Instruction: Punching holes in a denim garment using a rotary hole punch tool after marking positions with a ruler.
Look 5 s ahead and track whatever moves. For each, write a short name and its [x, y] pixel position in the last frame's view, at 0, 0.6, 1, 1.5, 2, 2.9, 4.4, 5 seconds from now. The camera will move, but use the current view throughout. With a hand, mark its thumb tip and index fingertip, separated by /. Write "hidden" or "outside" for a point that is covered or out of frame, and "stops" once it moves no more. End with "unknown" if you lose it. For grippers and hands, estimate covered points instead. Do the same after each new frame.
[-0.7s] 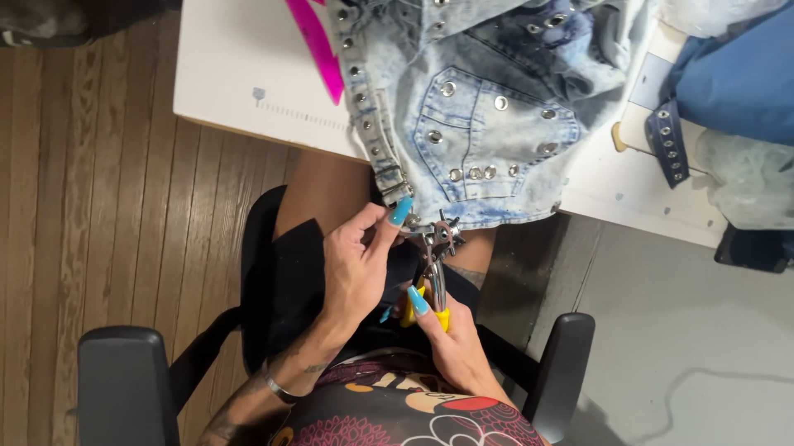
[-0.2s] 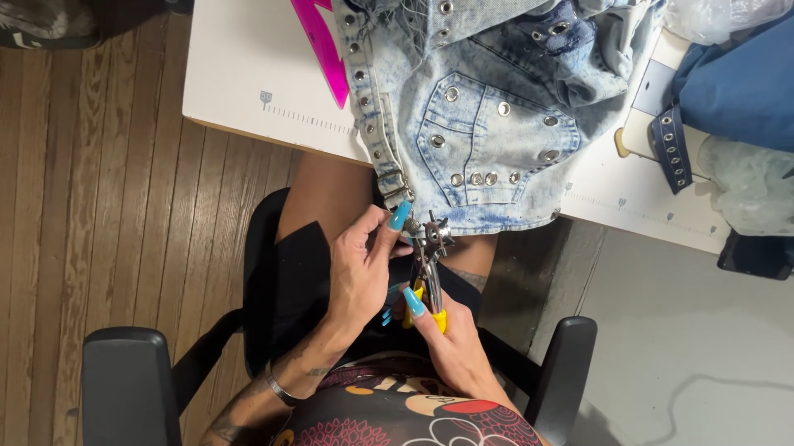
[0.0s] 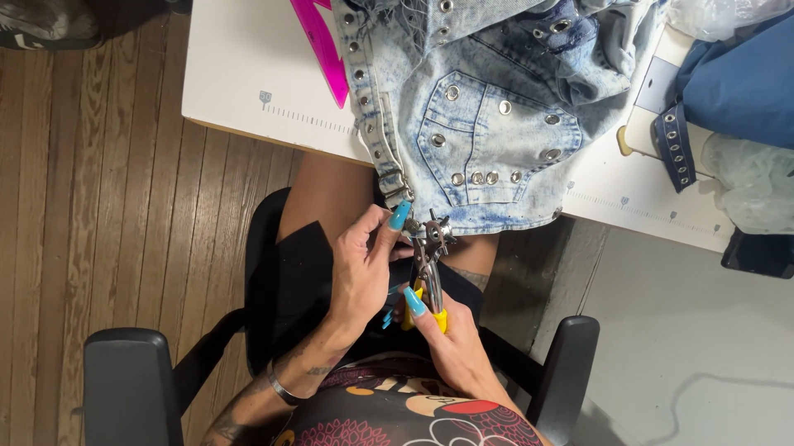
acid-wash denim garment with eyelets: [490, 109] [492, 109] [495, 116] [495, 118] [502, 120] outside [430, 124] [436, 122]
yellow-handled rotary hole punch: [428, 270] [438, 271] [495, 285] [525, 292] [552, 286] [666, 144] [350, 298] [351, 292]
left hand: [396, 216]/[405, 234] [395, 219]/[400, 234] [400, 220]/[396, 236] [406, 222]/[405, 236] [411, 222]/[410, 246] outside/[628, 64] [299, 228]/[303, 251] [307, 231]/[317, 246]
right hand: [418, 305]/[407, 310] [429, 306]/[412, 300] [481, 306]/[463, 319] [519, 317]/[488, 315] [540, 308]/[505, 291] [639, 187]/[701, 154] [343, 332]/[332, 312] [342, 326]/[330, 300]

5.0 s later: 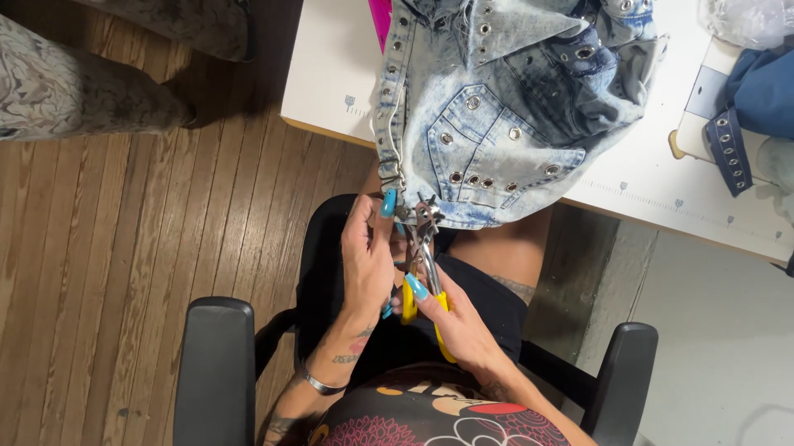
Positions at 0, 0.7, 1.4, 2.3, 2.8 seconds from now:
yellow-handled rotary hole punch: [423, 264] [424, 265] [435, 281] [500, 292] [576, 252]
left hand: [387, 205]/[393, 221] [391, 206]/[395, 222] [403, 202]/[398, 196] [401, 202]/[425, 200] [394, 202]/[419, 180]
right hand: [418, 292]/[400, 274] [420, 291]/[403, 293] [431, 307]/[418, 306] [497, 322]/[471, 284] [556, 274]/[549, 245]

